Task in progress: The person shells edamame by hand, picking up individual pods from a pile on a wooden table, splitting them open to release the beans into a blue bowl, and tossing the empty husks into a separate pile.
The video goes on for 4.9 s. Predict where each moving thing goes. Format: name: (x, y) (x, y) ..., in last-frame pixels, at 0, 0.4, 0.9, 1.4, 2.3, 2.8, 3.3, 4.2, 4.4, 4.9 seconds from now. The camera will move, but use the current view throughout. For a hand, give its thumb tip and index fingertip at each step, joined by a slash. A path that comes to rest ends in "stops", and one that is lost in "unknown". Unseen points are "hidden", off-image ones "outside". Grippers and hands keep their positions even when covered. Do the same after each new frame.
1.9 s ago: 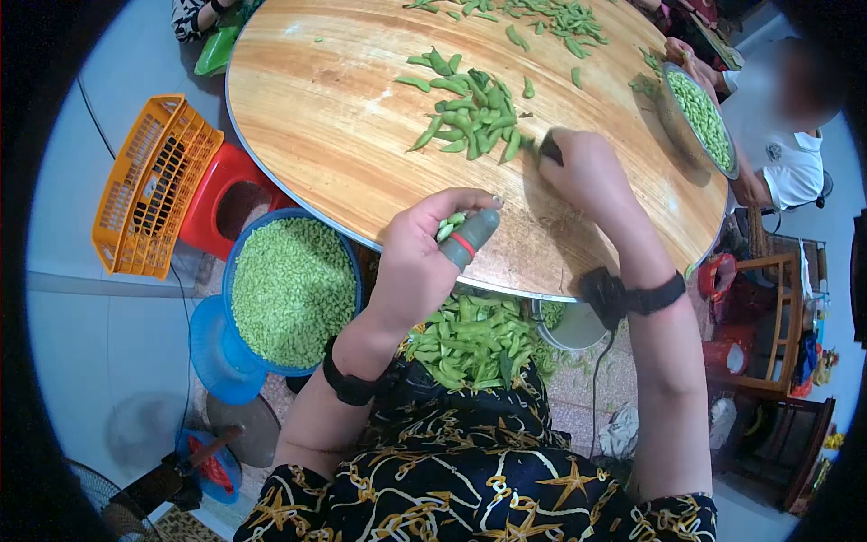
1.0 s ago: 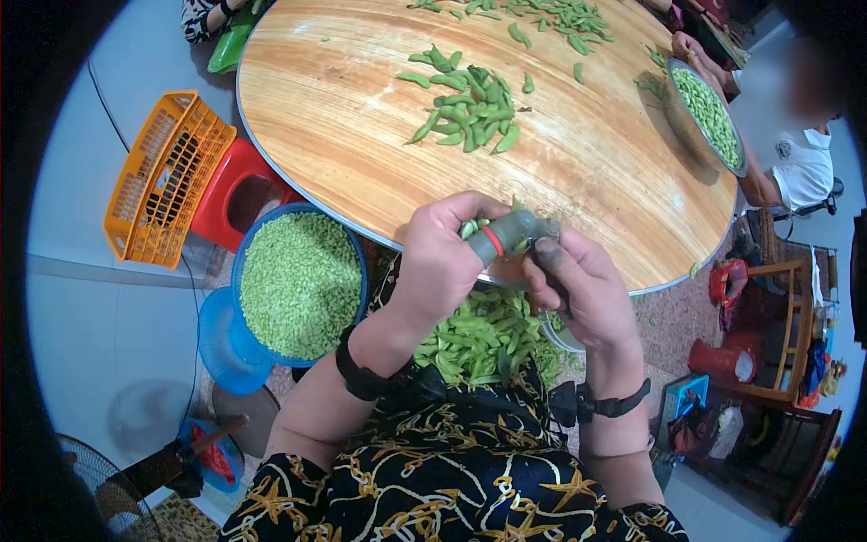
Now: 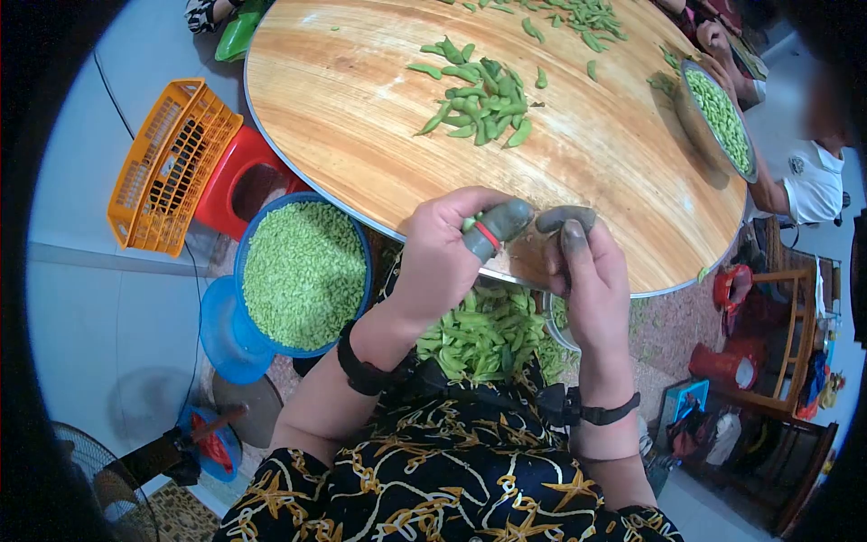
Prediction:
small dark shelling knife: (564, 249) (541, 282) (535, 286) (534, 295) hidden hidden (535, 202) (530, 254) (542, 252) (595, 266)
green edamame pod: (520, 217) (517, 244) (510, 267) (510, 261) (508, 247) (501, 225) (499, 221) (481, 250) (475, 253) (542, 245)
handful of shelled beans: (470, 222) (474, 226) (470, 231) (465, 236) (464, 224) (459, 227) (452, 214) (473, 215) (480, 218) (497, 227)
left hand: (514, 222)/(524, 213) (517, 226)/(530, 219) (511, 246)/(519, 248) (512, 233)/(519, 238) (500, 222)/(513, 205) (511, 247)/(493, 210) (494, 240)/(490, 212) (502, 235)/(517, 232) (515, 231)/(525, 236) (536, 232)/(538, 227)
right hand: (567, 224)/(541, 228) (539, 243)/(520, 262) (533, 250)/(502, 239) (528, 251)/(510, 262) (524, 238)/(513, 250) (517, 185)/(515, 173) (505, 190)/(507, 175) (503, 255)/(514, 222) (507, 240)/(521, 209) (561, 266)/(564, 244)

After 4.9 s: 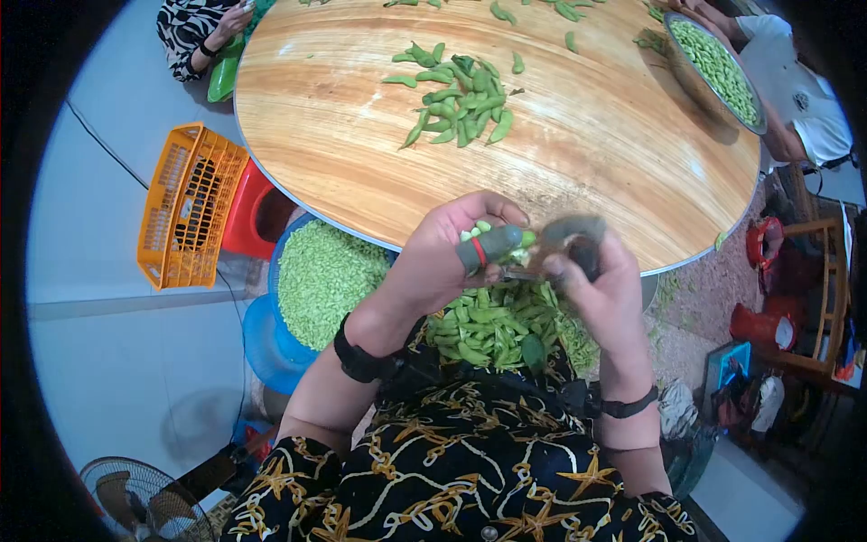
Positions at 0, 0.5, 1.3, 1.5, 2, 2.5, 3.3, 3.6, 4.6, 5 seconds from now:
small dark shelling knife: (583, 255) (571, 243) (558, 242) (552, 245) (566, 255) (571, 260) (572, 244) (572, 249) (525, 154) (551, 177)
green edamame pod: (523, 243) (523, 250) (523, 261) (522, 263) (520, 269) hidden hidden hidden hidden hidden
green edamame pod: (503, 127) (503, 127) (503, 127) (503, 127) (503, 127) (503, 127) (503, 127) (503, 127) (490, 150) (496, 164)
handful of shelled beans: (475, 232) (480, 246) (486, 266) (482, 263) (493, 266) (486, 231) (327, 276) hidden hidden hidden
left hand: (513, 231)/(518, 224) (530, 285)/(532, 255) (523, 277)/(521, 254) (523, 280)/(519, 258) (538, 291)/(524, 257) (516, 234)/(517, 242) (292, 253)/(329, 256) (268, 276)/(292, 273) (535, 240)/(536, 224) (506, 165)/(514, 158)
right hand: (546, 259)/(548, 236) (548, 243)/(542, 230) (532, 242)/(525, 224) (528, 247)/(518, 229) (530, 254)/(532, 226) (537, 255)/(533, 245) (547, 238)/(542, 226) (546, 244)/(541, 233) (514, 162)/(518, 139) (522, 181)/(517, 178)

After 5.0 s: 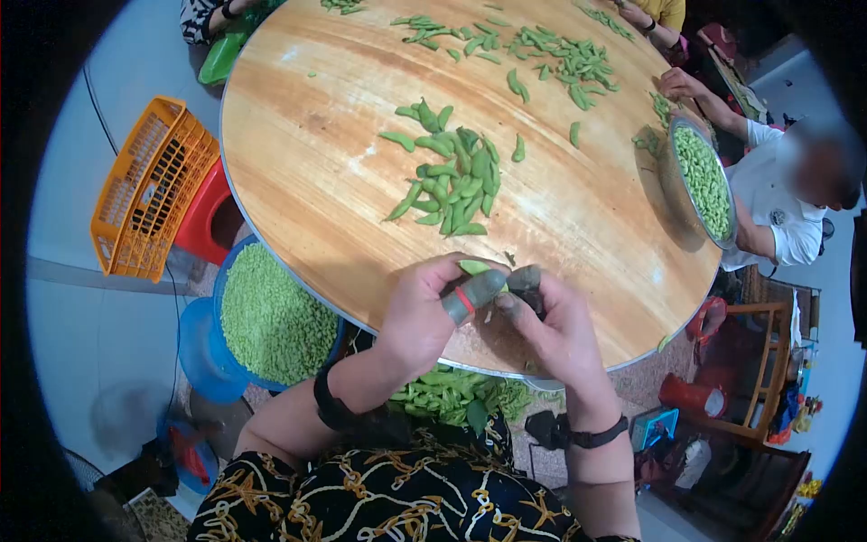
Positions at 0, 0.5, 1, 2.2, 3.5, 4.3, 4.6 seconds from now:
small dark shelling knife: (531, 299) hidden hidden (485, 233) hidden (521, 209) (499, 218)
green edamame pod: (481, 271) (491, 304) (475, 301) hidden hidden hidden hidden
green edamame pod: (470, 230) (470, 230) (470, 230) (467, 226) (470, 307) hidden hidden
pile of edamame pods: (452, 173) (452, 173) (452, 173) (452, 173) (452, 173) (449, 181) (468, 182)
handful of shelled beans: hidden hidden hidden (393, 227) (440, 317) hidden hidden
left hand: (493, 282)/(500, 272) (490, 298)/(491, 291) (498, 322)/(490, 310) (416, 237)/(422, 216) (482, 322)/(481, 303) (391, 258)/(411, 223) (420, 268)/(452, 229)
right hand: (504, 299)/(499, 291) (510, 313)/(502, 326) (509, 320)/(500, 327) (476, 241)/(497, 229) (492, 323)/(483, 329) (499, 221)/(515, 210) (494, 225)/(509, 211)

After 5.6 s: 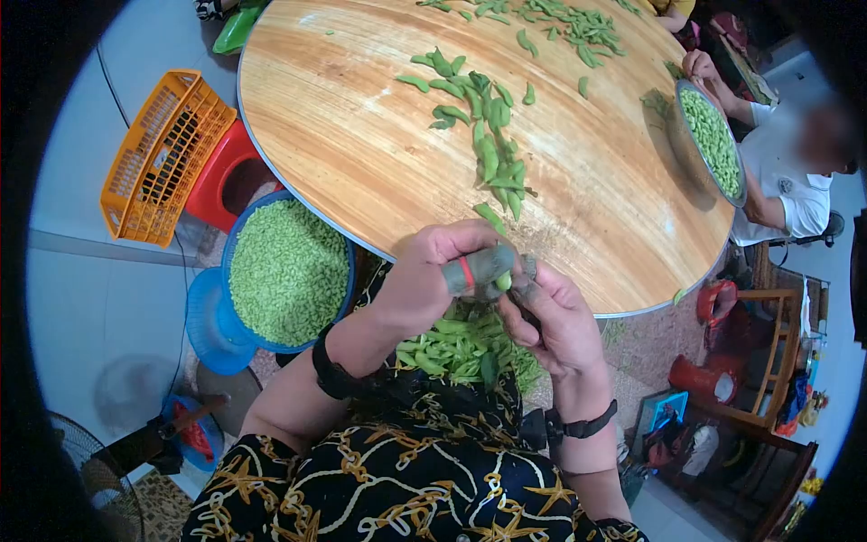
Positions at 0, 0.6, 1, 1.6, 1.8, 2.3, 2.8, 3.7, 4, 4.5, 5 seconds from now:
small dark shelling knife: (526, 312) (550, 283) (522, 281) (515, 310) (508, 239) (538, 265) (530, 268) (518, 321) (529, 305) (526, 256) (514, 269)
green edamame pod: (503, 279) (498, 267) (491, 247) (461, 317) hidden hidden hidden hidden hidden hidden hidden
green edamame pod: (489, 217) (489, 217) (489, 217) (489, 217) (486, 215) (498, 260) (506, 232) (493, 288) (500, 251) (481, 282) (457, 258)
handful of shelled beans: hidden (462, 269) (447, 257) (422, 237) (414, 230) hidden hidden hidden (466, 254) (442, 262) (438, 284)
left hand: (502, 257)/(504, 257) (496, 279)/(492, 245) (470, 332)/(489, 304) (415, 223)/(431, 192) (418, 193)/(450, 184) (489, 275)/(505, 240) (489, 249)/(494, 242) (491, 283)/(491, 282) (504, 273)/(502, 257) (477, 270)/(473, 233) (474, 288)/(480, 291)
right hand: (519, 276)/(501, 284) (521, 272)/(524, 259) (500, 289)/(502, 264) (498, 297)/(505, 278) (502, 240)/(517, 231) (512, 264)/(510, 266) (507, 264)/(500, 264) (510, 288)/(489, 297) (530, 267)/(507, 278) (493, 255)/(500, 231) (476, 261)/(485, 242)

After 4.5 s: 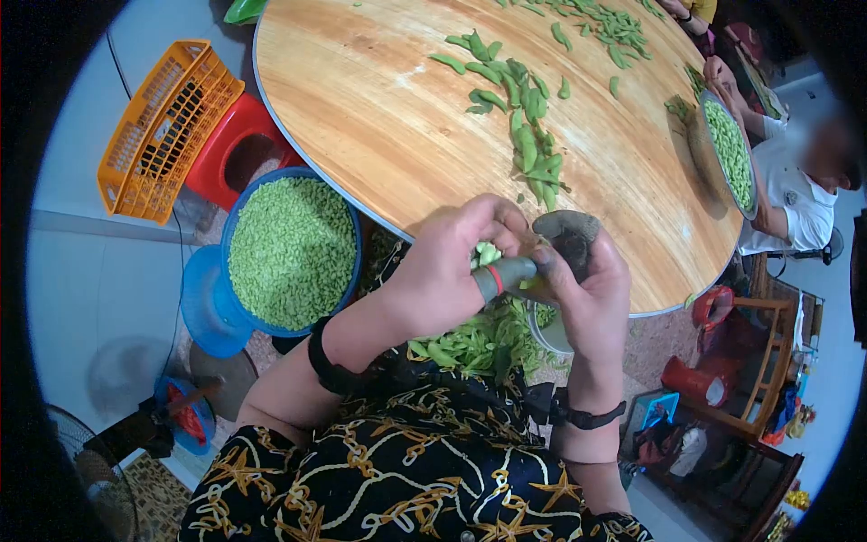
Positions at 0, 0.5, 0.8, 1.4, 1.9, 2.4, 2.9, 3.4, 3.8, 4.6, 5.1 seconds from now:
small dark shelling knife: (572, 253) (558, 266) (571, 243) (590, 206) (602, 235) (607, 270) (604, 275) (587, 264) (574, 257) (591, 241) (601, 232)
green edamame pod: (528, 278) (504, 251) (479, 278) hidden hidden hidden hidden hidden hidden hidden hidden
green edamame pod: hidden hidden hidden (548, 194) (569, 233) (566, 223) (561, 243) (549, 231) (538, 214) (533, 168) hidden
handful of shelled beans: (485, 253) (478, 277) hidden hidden hidden hidden hidden hidden hidden hidden hidden
left hand: (520, 264)/(520, 226) (518, 283)/(521, 286) (471, 306)/(474, 307) (358, 224)/(373, 197) (580, 211)/(588, 200) (581, 200)/(566, 189) (577, 220)/(578, 221) (552, 238)/(565, 220) (536, 218)/(535, 177) (534, 202)/(566, 206) (529, 172)/(544, 135)
right hand: (539, 250)/(546, 226) (520, 255)/(530, 236) (508, 268)/(504, 257) (576, 199)/(585, 180) (590, 231)/(574, 235) (605, 240)/(595, 270) (605, 248)/(592, 255) (574, 250)/(570, 265) (562, 252)/(567, 253) (570, 216)/(571, 205) (582, 226)/(594, 218)

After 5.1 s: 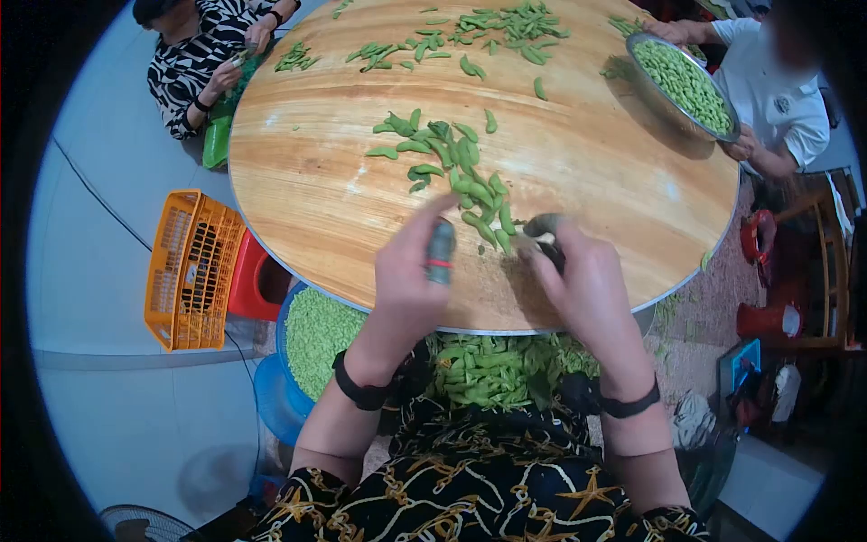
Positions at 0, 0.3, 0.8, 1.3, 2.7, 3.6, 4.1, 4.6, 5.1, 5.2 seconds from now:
small dark shelling knife: (550, 253) (517, 221) (525, 255) (519, 315) (506, 234) (515, 314) (511, 284) (506, 265) (509, 292) (499, 234)
green edamame pod: (504, 243) (492, 220) (493, 254) (488, 283) hidden hidden hidden hidden hidden hidden
green edamame pod: hidden hidden hidden (499, 235) (491, 223) (485, 288) (463, 277) (461, 266) (489, 385) (489, 385)
handful of shelled beans: hidden hidden hidden hidden hidden hidden (448, 284) (432, 290) hidden hidden
left hand: (453, 236)/(452, 199) (477, 260)/(488, 217) (486, 235)/(496, 229) (480, 258)/(495, 266) (407, 221)/(412, 220) (478, 277)/(482, 274) (481, 291)/(478, 283) (451, 285)/(445, 256) (412, 261)/(421, 248) (397, 251)/(409, 236)
right hand: (528, 257)/(539, 243) (510, 225)/(526, 218) (500, 257)/(500, 263) (509, 282)/(494, 299) (508, 242)/(516, 232) (503, 286)/(497, 314) (491, 282)/(488, 302) (478, 266)/(477, 265) (482, 327)/(472, 316) (489, 238)/(480, 217)

